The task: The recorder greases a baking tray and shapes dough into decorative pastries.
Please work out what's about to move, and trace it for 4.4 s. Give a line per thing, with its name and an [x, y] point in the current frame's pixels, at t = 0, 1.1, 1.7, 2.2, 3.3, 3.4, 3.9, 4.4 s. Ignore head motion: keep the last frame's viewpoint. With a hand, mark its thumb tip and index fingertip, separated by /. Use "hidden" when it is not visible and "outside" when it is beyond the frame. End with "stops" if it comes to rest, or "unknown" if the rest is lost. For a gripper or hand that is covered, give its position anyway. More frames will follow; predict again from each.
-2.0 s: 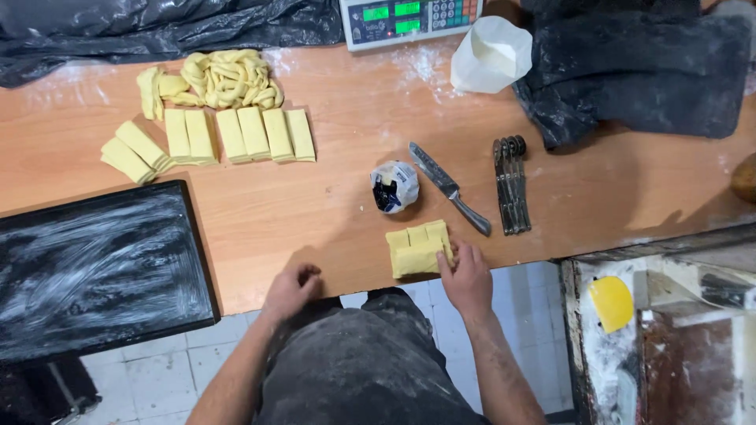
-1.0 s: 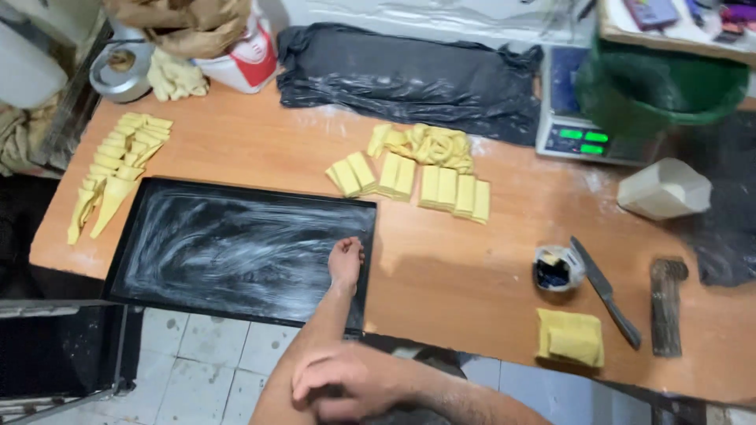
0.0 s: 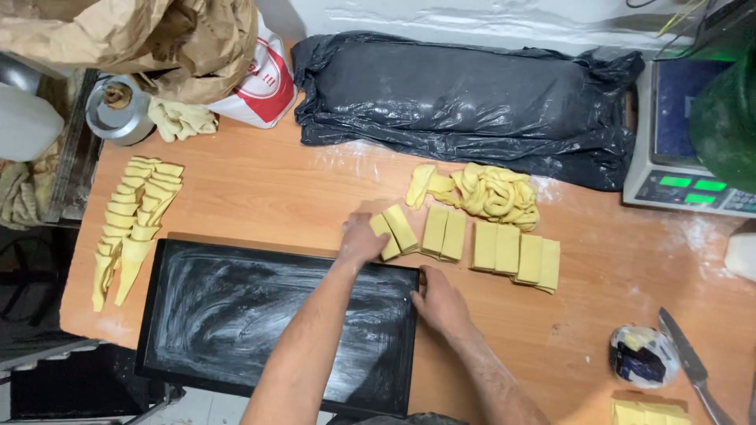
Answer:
steel kitchen knife: [696, 375] [696, 375] [696, 375] [696, 375] [696, 375] [696, 375] [696, 375] [654, 356]
black greased baking tray: [281, 327] [275, 315] [249, 311] stops
rectangular yellow dough piece: [384, 235] [384, 235] [384, 235] [367, 234] [452, 341] [452, 340] [456, 336] [449, 337]
left hand: [388, 236]/[367, 215] [321, 342]/[325, 321] [387, 218]/[380, 199] [385, 250]/[380, 242] [433, 354]/[444, 346] [435, 353]/[444, 343] [441, 355]/[451, 340] [447, 355]/[461, 342]
right hand: [414, 294]/[426, 267] [419, 317]/[431, 297] [447, 402]/[458, 375] [515, 390]/[518, 364] [471, 370]/[468, 351] [471, 375]/[467, 355] [475, 378]/[472, 350] [667, 374]/[677, 352]

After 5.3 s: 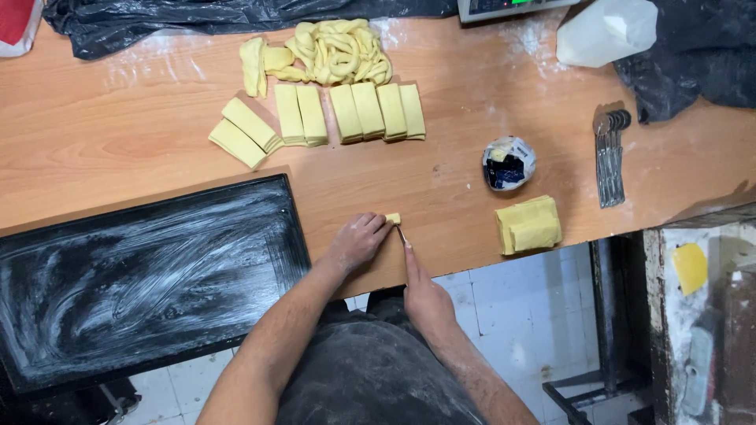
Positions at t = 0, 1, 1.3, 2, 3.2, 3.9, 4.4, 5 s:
steel kitchen knife: [410, 251] [402, 252] [402, 254] [395, 259] [381, 258] [375, 254] [410, 281] [440, 244]
rectangular yellow dough piece: [385, 221] [381, 219] [382, 222] [377, 224] [374, 222] [377, 219] [380, 222] [373, 159]
left hand: [379, 238]/[389, 222] [377, 238]/[385, 222] [374, 235]/[378, 226] [368, 242]/[375, 229] [354, 239]/[360, 228] [352, 238]/[358, 226] [376, 226]/[373, 214] [343, 160]/[340, 157]
right hand: [412, 286]/[413, 246] [406, 279]/[403, 242] [402, 288]/[405, 246] [394, 293]/[397, 251] [380, 282]/[383, 244] [372, 282]/[376, 244] [406, 306]/[419, 264] [436, 262]/[450, 231]

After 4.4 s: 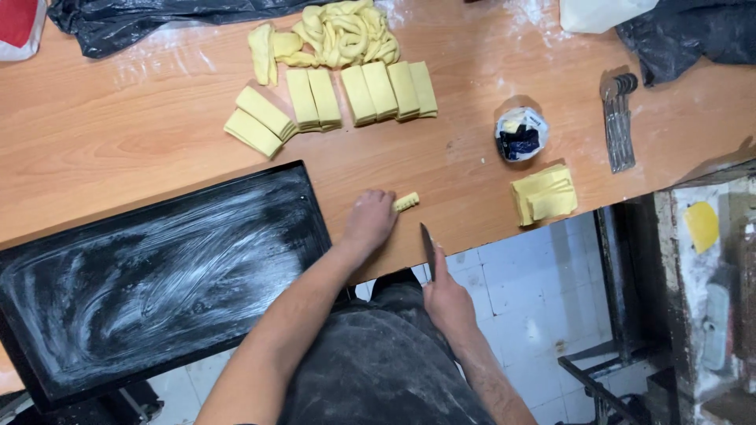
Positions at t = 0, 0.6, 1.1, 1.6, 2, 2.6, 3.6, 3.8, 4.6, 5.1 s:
steel kitchen knife: [431, 262] [458, 224] [484, 179] [489, 182] [489, 182] [489, 182] [489, 182] [488, 180] [427, 256] [424, 262]
rectangular yellow dough piece: [399, 204] [390, 147] stops
rectangular yellow dough piece: [253, 132] [253, 132] [270, 131] [388, 209] [398, 209] [398, 219] [407, 219] [409, 221] stops
left hand: [394, 210]/[390, 198] [358, 143]/[354, 141] [260, 115]/[245, 102] [375, 195]/[378, 187] [380, 204]/[388, 197] [384, 231]/[391, 217] [402, 233]/[409, 219] [405, 234]/[416, 219] [401, 243]/[412, 226] [400, 246]/[411, 229]
right hand: [429, 287]/[440, 245] [456, 242]/[469, 210] [481, 196]/[492, 169] [401, 216]/[396, 189] [411, 209]/[408, 193] [418, 240]/[408, 221] [451, 217]/[450, 209] [487, 196]/[502, 174] [422, 289]/[434, 250] [420, 299]/[430, 258]

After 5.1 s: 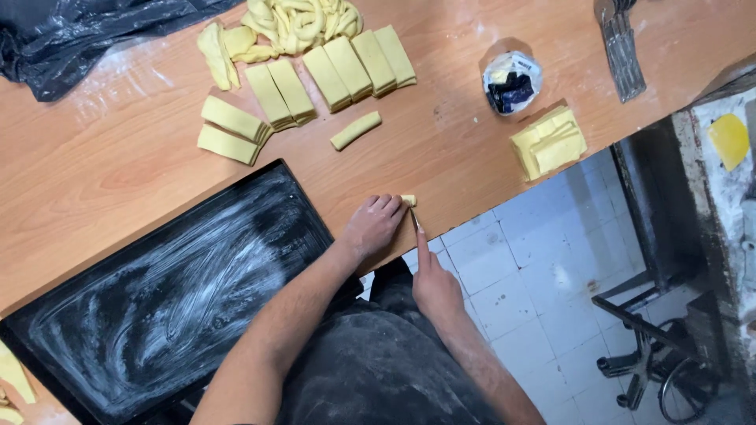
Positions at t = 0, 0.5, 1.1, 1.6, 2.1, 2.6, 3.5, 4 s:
steel kitchen knife: [422, 235] [419, 230] [417, 228] [418, 230] [416, 230] [409, 230] [401, 227] [443, 239]
left hand: [392, 223]/[401, 203] [392, 222]/[400, 202] [396, 222]/[400, 207] [391, 219]/[397, 202] [385, 212]/[389, 200] [384, 209]/[383, 203] [385, 209]/[382, 201] [395, 201]/[396, 190]
right hand: [420, 274]/[425, 231] [420, 266]/[425, 224] [417, 266]/[422, 224] [417, 271]/[423, 229] [414, 270]/[422, 228] [408, 267]/[416, 226] [400, 264]/[406, 223] [437, 258]/[456, 220]

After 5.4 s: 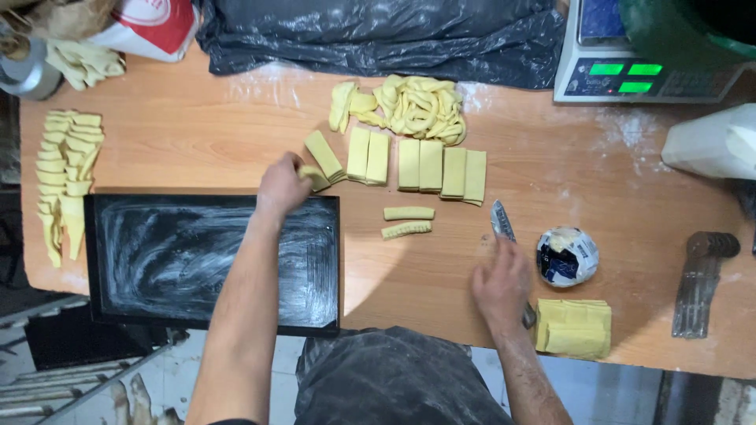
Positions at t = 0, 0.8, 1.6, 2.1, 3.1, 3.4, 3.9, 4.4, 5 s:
steel kitchen knife: [512, 257] [517, 247] [517, 247] [517, 247] [517, 247] [515, 233] [419, 306] stops
rectangular yellow dough piece: [311, 176] [418, 250] [405, 263] [398, 267] [408, 269] stops
rectangular yellow dough piece: [314, 181] [422, 245] [466, 232] stops
left hand: [307, 174]/[294, 160] [420, 255]/[412, 239] [393, 260]/[390, 251] [379, 275]/[387, 265] [397, 283]/[408, 272] [397, 286]/[415, 276] stops
right hand: [481, 264]/[502, 237] [430, 253]/[426, 247] [419, 269]/[420, 258] [416, 290]/[410, 274] [468, 277]/[466, 267] [510, 246]/[520, 223] [401, 338]/[424, 304] stops

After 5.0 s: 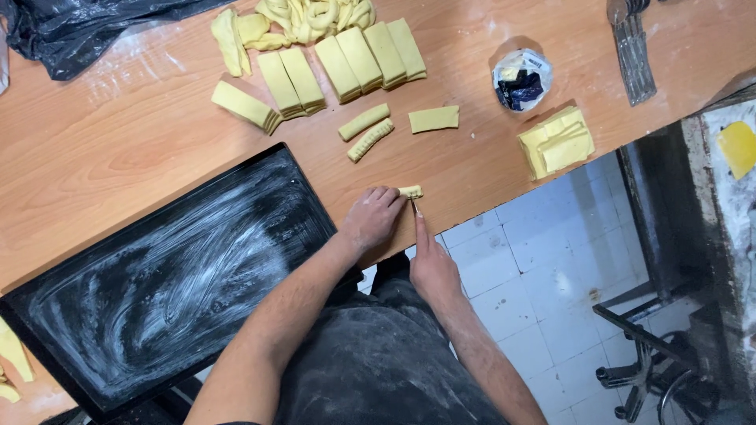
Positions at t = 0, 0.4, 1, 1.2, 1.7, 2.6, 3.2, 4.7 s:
steel kitchen knife: [421, 222] [420, 223] [414, 220] [417, 222] [411, 219] [406, 219] [405, 226] [470, 189]
left hand: [394, 215]/[403, 196] [393, 215]/[399, 197] [391, 214]/[396, 197] [391, 214]/[397, 197] [390, 215]/[397, 195] [383, 214]/[389, 197] [380, 214]/[384, 200] [395, 198]/[396, 192]
right hand: [420, 257]/[425, 214] [418, 259]/[425, 215] [417, 252]/[418, 211] [415, 260]/[422, 215] [411, 249]/[414, 208] [407, 251]/[410, 209] [407, 265]/[409, 218] [472, 209]/[470, 177]

